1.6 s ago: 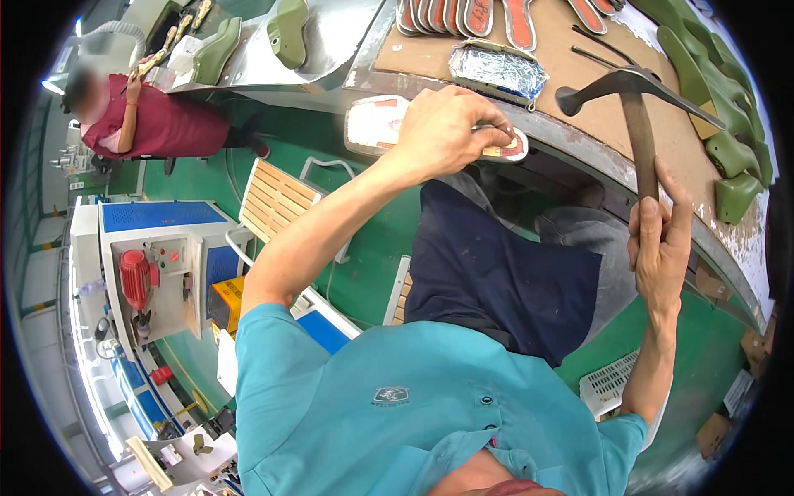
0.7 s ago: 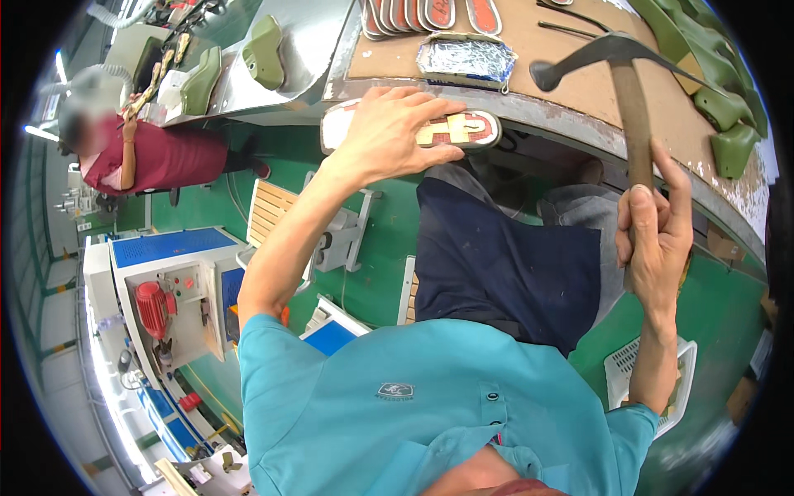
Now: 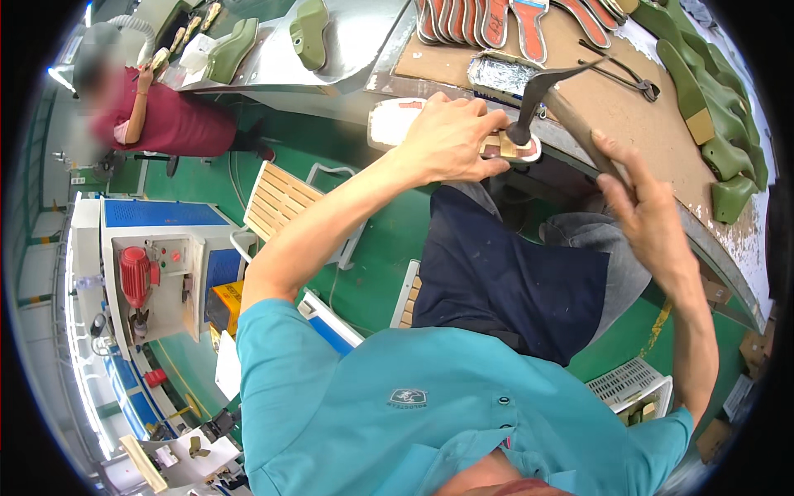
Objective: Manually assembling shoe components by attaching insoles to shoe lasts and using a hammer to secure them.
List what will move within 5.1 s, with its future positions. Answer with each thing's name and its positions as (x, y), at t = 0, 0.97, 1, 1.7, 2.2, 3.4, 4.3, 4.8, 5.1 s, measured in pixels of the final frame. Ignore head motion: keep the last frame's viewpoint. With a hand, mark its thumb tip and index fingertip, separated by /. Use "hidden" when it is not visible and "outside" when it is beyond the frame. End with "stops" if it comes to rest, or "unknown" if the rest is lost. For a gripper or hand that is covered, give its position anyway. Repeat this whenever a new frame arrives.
wooden-handled cobbler's hammer: (573, 122) (621, 126) (640, 123) (606, 121) (656, 141) (652, 141) (647, 132) (655, 154) (655, 154)
green shoe last with attached insole: (453, 130) (446, 135) (446, 135) (446, 138) (333, 2) (328, 27) (265, 43) stops
orange and silver insole: (531, 27) (531, 27) (531, 27) (531, 27) (531, 27) (531, 27) (525, 4) outside (460, 57)
left hand: (500, 165)/(499, 124) (498, 164)/(497, 125) (498, 164)/(496, 124) (482, 163)/(482, 125) (341, 6)/(310, 8) (321, 41)/(289, 43) (537, 45)/(520, 3) outside (445, 79)/(451, 78)
right hand: (619, 171)/(615, 129) (620, 192)/(627, 151) (626, 194)/(635, 154) (614, 179)/(617, 141) (660, 184)/(662, 156) (661, 189)/(663, 162) (662, 177)/(672, 157) (718, 188)/(743, 199) (731, 216)/(747, 204)

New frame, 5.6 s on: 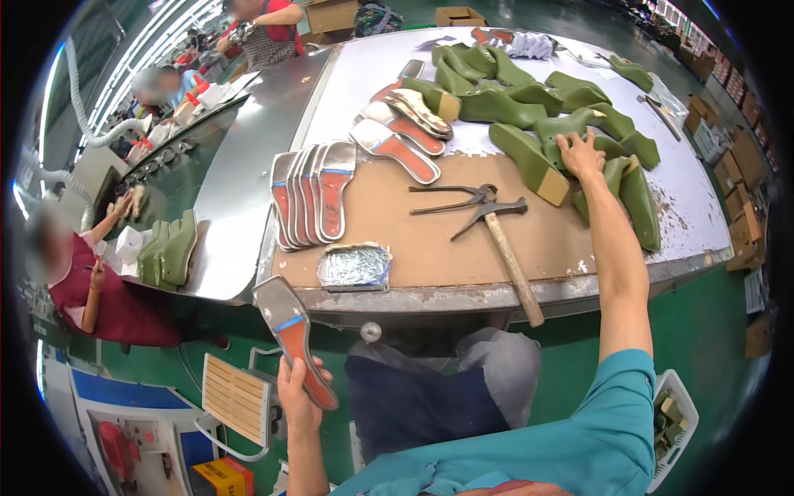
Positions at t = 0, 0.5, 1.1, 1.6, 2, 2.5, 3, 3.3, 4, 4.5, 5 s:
wooden-handled cobbler's hammer: (509, 258) (509, 258) (509, 258) (509, 258) (509, 258) (509, 258) (509, 258) (509, 258) (509, 258) (509, 258) (517, 224)
green shoe last: (593, 196) (579, 194) (300, 336) (275, 366) (317, 346) (305, 349) (316, 342) (325, 342) (313, 342) (303, 341) (314, 336)
orange and silver insole: (295, 341) (332, 351) (303, 279) (284, 296) (306, 321) (293, 321) (314, 318) (323, 317) (315, 324) (308, 330) (320, 326)
left hand: (296, 358)/(301, 351) (324, 360)/(333, 347) (285, 323)/(328, 298) (241, 320)/(236, 264) (264, 330)/(251, 315) (255, 333)/(239, 318) (277, 310)/(269, 291) (357, 258)/(350, 248) (344, 257)/(339, 252) (349, 308)/(346, 300) (370, 314)/(366, 306)
right hand: (562, 140)/(572, 136) (577, 166)/(593, 159) (346, 345)/(340, 299) (392, 343)/(394, 297) (378, 335)/(361, 306) stops

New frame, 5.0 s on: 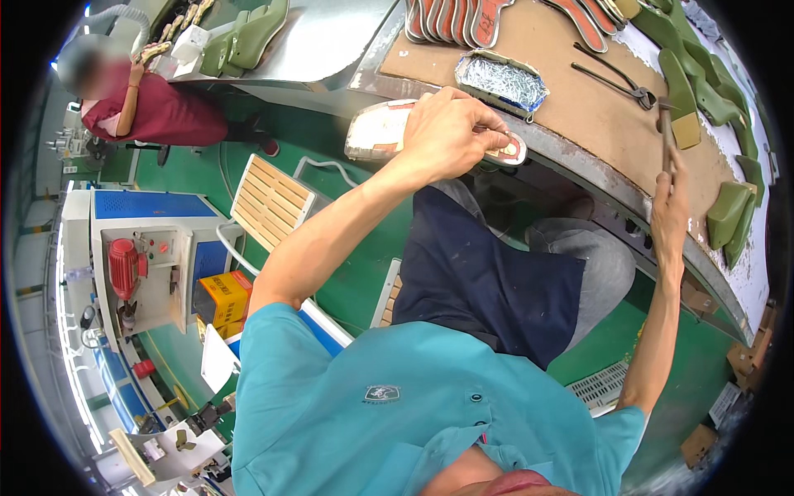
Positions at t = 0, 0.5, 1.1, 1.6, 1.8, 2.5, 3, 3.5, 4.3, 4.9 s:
wooden-handled cobbler's hammer: (666, 143) (646, 155) (641, 153) (639, 173) (643, 172) (742, 169) (639, 168) (597, 164) (644, 151) (655, 157)
green shoe last: (434, 136) (430, 137) (428, 135) (430, 138) (431, 139) (429, 140) (432, 138) (430, 140) (432, 156) (310, 35)
left hand: (499, 141)/(495, 131) (500, 144)/(498, 138) (485, 162)/(486, 116) (484, 164)/(478, 121) (486, 164)/(478, 121) (489, 163)/(479, 119) (489, 162)/(479, 120) (486, 165)/(475, 110) (477, 158)/(468, 109) (332, 38)/(303, 36)
right hand: (660, 174)/(667, 148) (641, 223)/(656, 182) (631, 211)/(646, 174) (620, 237)/(636, 200) (618, 237)/(636, 201) (662, 234)/(683, 197) (603, 226)/(636, 190) (589, 216)/(609, 179) (647, 199)/(650, 166) (659, 197)/(663, 172)

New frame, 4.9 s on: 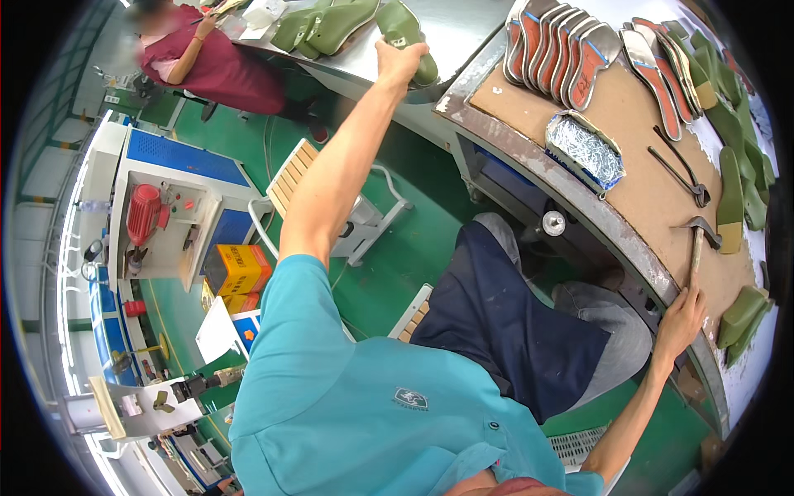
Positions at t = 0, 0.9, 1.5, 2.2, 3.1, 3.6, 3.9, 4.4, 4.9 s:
wooden-handled cobbler's hammer: (696, 258) (685, 274) stops
green shoe last: (404, 37) (375, 27) stops
green shoe last with yellow heel block: (731, 198) (735, 206) (731, 226) (750, 271) (583, 237) (616, 183) (533, 198) (513, 203) (515, 205)
orange and silver insole: (654, 83) (654, 83) (646, 77) (639, 39) (643, 75) (643, 112) (525, 164) (505, 177) (509, 180)
left hand: (428, 49)/(398, 36) (459, 26)/(456, 3) (663, 116)/(647, 78) (650, 86)/(623, 27) (562, 192)/(602, 200) (601, 182)/(594, 97) (479, 127)/(466, 97) (575, 139)/(582, 120) (588, 134)/(585, 125)
right hand: (686, 292)/(696, 270) (728, 245)/(741, 245) (739, 257)/(748, 224) (736, 277)/(747, 278) (629, 204)/(654, 191) (597, 262)/(628, 209) (567, 229)/(584, 184) (554, 228)/(557, 189) (550, 231)/(556, 189)

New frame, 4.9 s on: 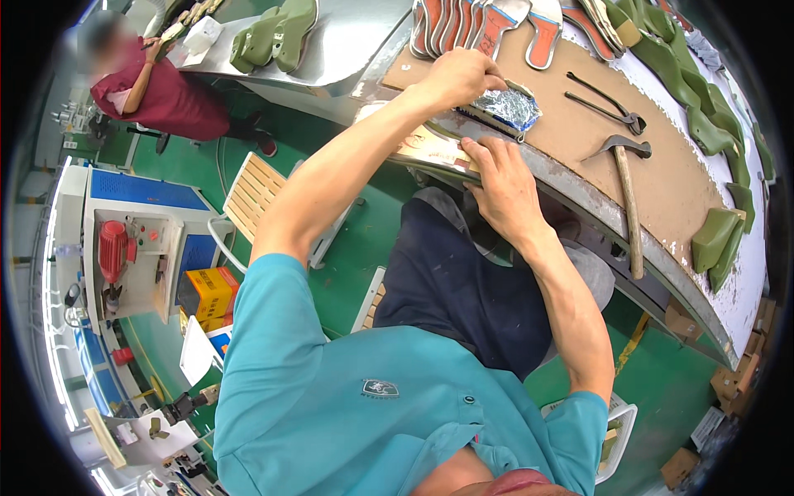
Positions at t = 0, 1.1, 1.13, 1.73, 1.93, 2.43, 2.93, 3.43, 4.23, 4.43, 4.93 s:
wooden-handled cobbler's hammer: (629, 198) (635, 180) (640, 178) (614, 178) (619, 177) (619, 205) (670, 190) (730, 260) (573, 192) (566, 196) (580, 173)
green shoe last with yellow heel block: (428, 164) (429, 149) (430, 149) (427, 150) (430, 149) (429, 151) (431, 152) (433, 148) (431, 148) (434, 152) (425, 151)
left hand: (499, 88)/(496, 81) (492, 157)/(487, 150) (492, 157)/(486, 150) (490, 163)/(488, 155) (490, 163)/(489, 156) (463, 183)/(474, 142) (470, 181)/(476, 143) (471, 181)/(475, 144) (465, 184)/(465, 140) (466, 185)/(465, 142) (459, 180)/(460, 141)
right hand: (476, 185)/(468, 142) (642, 207)/(647, 181) (644, 208)/(650, 182) (612, 240)/(626, 199) (592, 240)/(605, 197) (616, 249)/(630, 216) (628, 259)/(663, 219) (608, 243)/(640, 209) (558, 241)/(582, 201) (563, 239)/(587, 205) (583, 224)/(595, 189)

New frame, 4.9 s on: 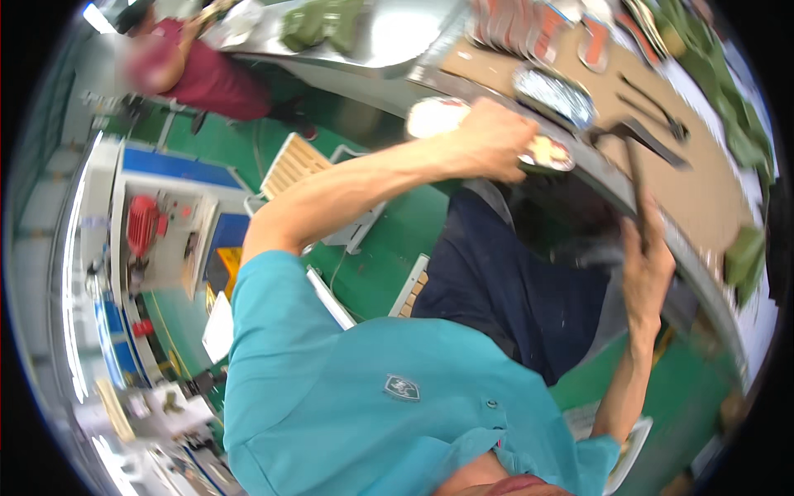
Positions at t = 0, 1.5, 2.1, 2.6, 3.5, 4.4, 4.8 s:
wooden-handled cobbler's hammer: (636, 180) (706, 221) (702, 171) (745, 185) (702, 197) (705, 211) (702, 223)
green shoe last with yellow heel block: (490, 140) (387, 28) (508, 27) (572, 44) outside (388, 7) (388, 7)
orange and silver insole: (490, 135) (405, 39) (491, 7) outside hidden (411, 18) (411, 18)
orange and silver insole with yellow underside: (548, 31) (548, 31) (548, 31) (548, 31) (548, 31) (574, 10) outside
left hand: (521, 173)/(524, 134) (399, 42)/(372, 17) outside outside/(574, 12) (472, 20)/outside (554, 37)/(555, 23) outside
right hand: (636, 230)/(650, 196) (697, 246)/(706, 228) (684, 229)/(721, 198) (694, 230)/(714, 213) (695, 218)/(710, 195) (700, 237)/(710, 227) (730, 245)/(746, 255)

